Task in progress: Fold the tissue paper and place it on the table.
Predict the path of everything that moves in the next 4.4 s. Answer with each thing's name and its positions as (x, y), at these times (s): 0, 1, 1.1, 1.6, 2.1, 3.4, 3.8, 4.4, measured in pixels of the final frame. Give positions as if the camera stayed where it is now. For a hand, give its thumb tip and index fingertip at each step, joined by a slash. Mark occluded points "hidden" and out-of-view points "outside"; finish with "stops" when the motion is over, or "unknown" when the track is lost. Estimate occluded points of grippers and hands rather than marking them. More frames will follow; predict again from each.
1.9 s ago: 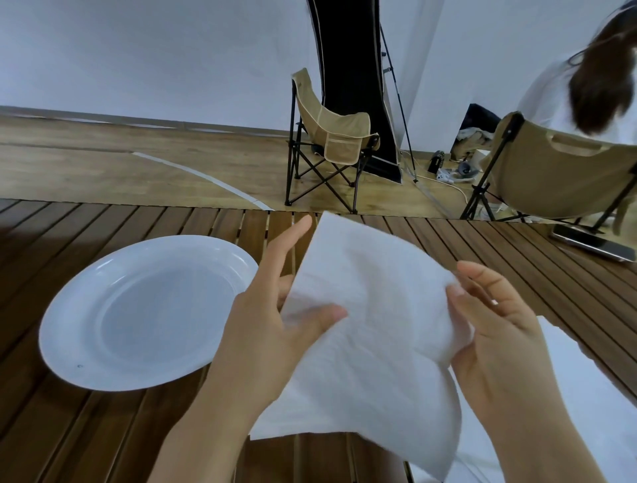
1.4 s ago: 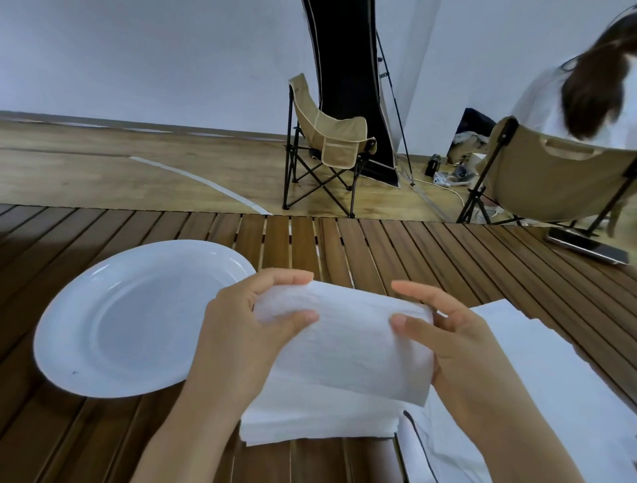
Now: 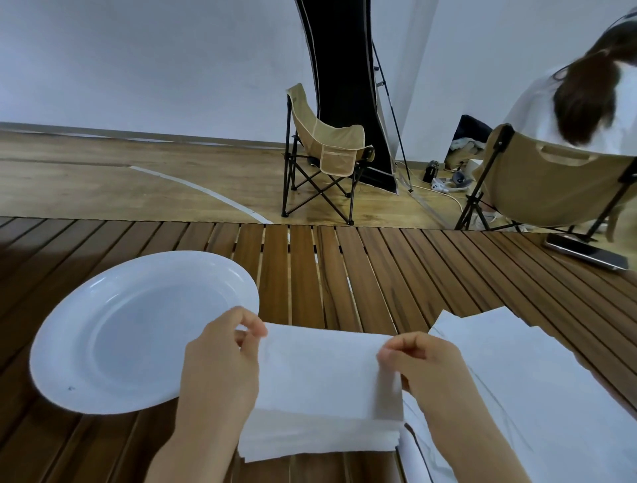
white tissue sheet: (326, 372) (321, 413) stops
white tissue sheet: (488, 388) (486, 365) (489, 360) (402, 305) (384, 308) (336, 353) (329, 343) (326, 345)
left hand: (255, 324)/(264, 327) (267, 337)/(272, 327) (269, 336)/(274, 326) (342, 343)/(304, 284) (346, 315)/(302, 251) (296, 317)/(289, 306) (286, 306)/(277, 308) (258, 281)/(256, 284)
right hand: (383, 356)/(380, 352) (439, 373)/(457, 382) (434, 361)/(442, 367) (428, 304)/(436, 291) (435, 301)/(442, 293) (402, 321)/(401, 307) (402, 320)/(401, 312) (372, 329)/(382, 312)

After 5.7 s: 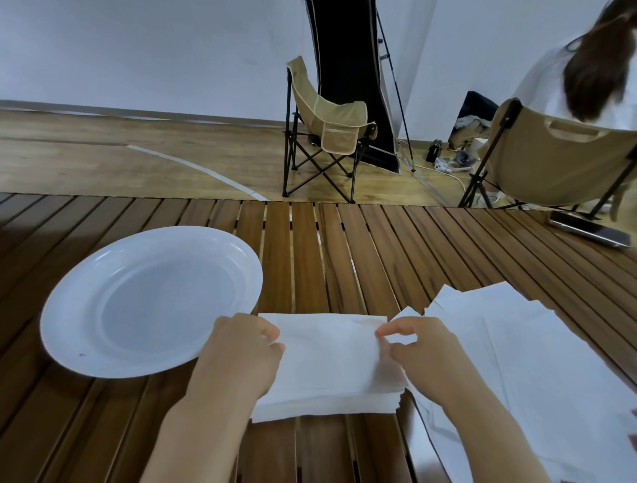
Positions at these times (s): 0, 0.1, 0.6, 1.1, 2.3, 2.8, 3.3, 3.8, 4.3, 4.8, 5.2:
white tissue sheet: hidden hidden (463, 339) (463, 336) hidden hidden hidden (328, 275) (328, 269) (342, 306) (336, 328)
left hand: (275, 323)/(280, 317) (280, 322)/(282, 311) (296, 316)/(295, 297) (294, 313)/(295, 296) unknown
right hand: (394, 335)/(380, 324) (408, 339)/(395, 331) (437, 374)/(436, 376) (439, 363)/(437, 357) unknown

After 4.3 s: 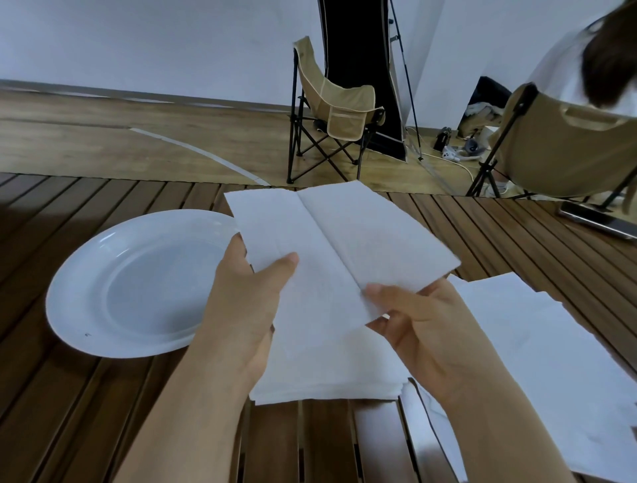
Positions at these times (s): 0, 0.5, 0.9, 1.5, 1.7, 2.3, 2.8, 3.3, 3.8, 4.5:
white tissue sheet: (333, 254) (347, 292) (341, 314) (338, 308) (338, 308) (334, 331) (327, 339) (327, 337) (329, 337) (341, 337)
left hand: (293, 251)/(286, 226) (298, 267)/(280, 222) (288, 275)/(259, 230) (276, 281)/(259, 248) (274, 285)/(278, 268) (275, 289)/(281, 295) (272, 322)/(272, 311) (277, 315)/(279, 300) (295, 320)/(288, 289) (291, 321)/(293, 299)
right hand: (368, 292)/(373, 253) (404, 288)/(394, 271) (392, 310)/(386, 284) (407, 298)/(394, 286) (406, 301)/(393, 297) (389, 314)/(384, 295) (385, 324)/(375, 307) (384, 326)/(369, 302) (385, 330)/(379, 298) (428, 387)/(411, 366)

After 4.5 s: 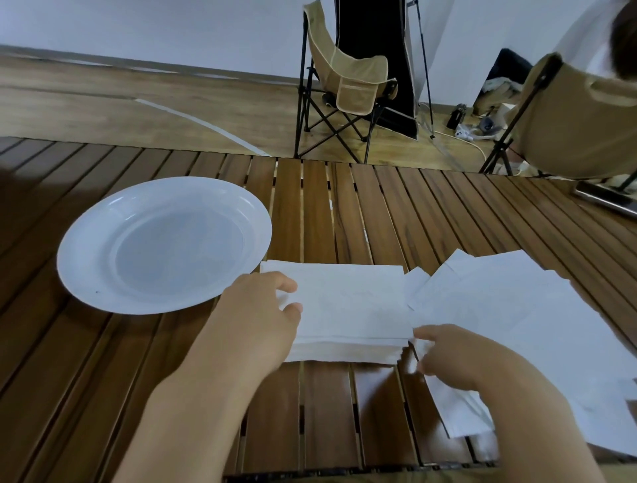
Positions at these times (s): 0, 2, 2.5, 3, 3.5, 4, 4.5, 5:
white tissue sheet: hidden (365, 199) (363, 219) (346, 278) (340, 283) (338, 280) (336, 286) (331, 293)
left hand: (294, 284)/(297, 264) (348, 289)/(310, 233) (331, 239)/(293, 205) (316, 253)/(314, 230) (307, 270)/(306, 239) (271, 260)/(285, 258) (276, 285)/(283, 271) (276, 292)/(278, 290)
right hand: (427, 355)/(411, 336) (450, 220)/(470, 167) unknown

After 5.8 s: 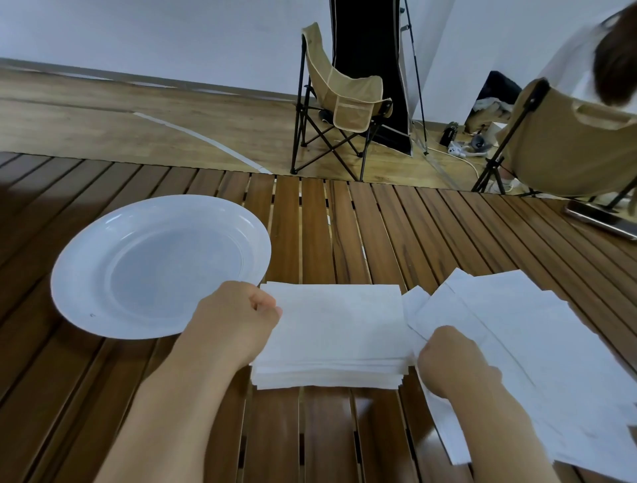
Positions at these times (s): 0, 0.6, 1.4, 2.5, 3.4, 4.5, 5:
white tissue sheet: (478, 329) (475, 330) (399, 254) (345, 245) (341, 290) (330, 320) (336, 327)
left hand: (273, 296)/(274, 294) (277, 294)/(280, 285) (305, 312)/(293, 245) (283, 236)/(295, 234) (294, 260)/(283, 242) (274, 292)/(279, 268) (274, 291)/(285, 276)
right hand: (432, 343)/(431, 349) (430, 354)/(427, 354) (435, 264)/(424, 234) (394, 274)/(419, 208) (404, 276)/(401, 259) (402, 315)/(384, 300) (417, 328)/(412, 310)

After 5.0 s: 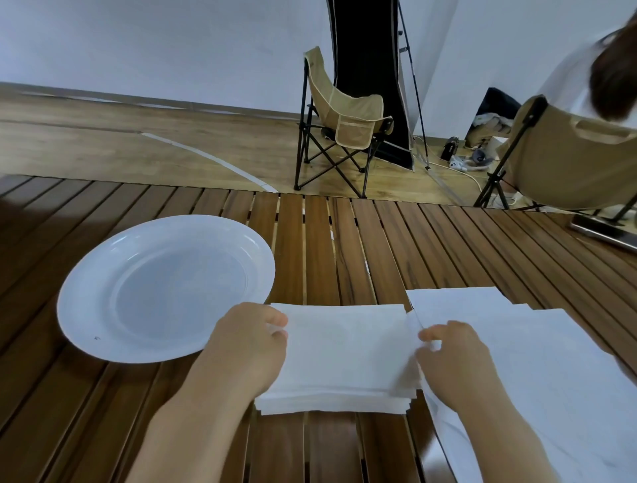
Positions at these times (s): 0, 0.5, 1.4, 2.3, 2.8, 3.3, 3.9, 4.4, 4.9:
white tissue sheet: (483, 334) (478, 335) (472, 335) (386, 288) (366, 300) (351, 310) (339, 346) stops
left hand: (278, 313)/(289, 297) (282, 309)/(288, 298) (279, 311)/(285, 295) (332, 318)/(301, 246) unknown
right hand: (424, 349)/(418, 329) (437, 360)/(438, 365) (430, 361)/(423, 339) (451, 263)/(442, 262) unknown

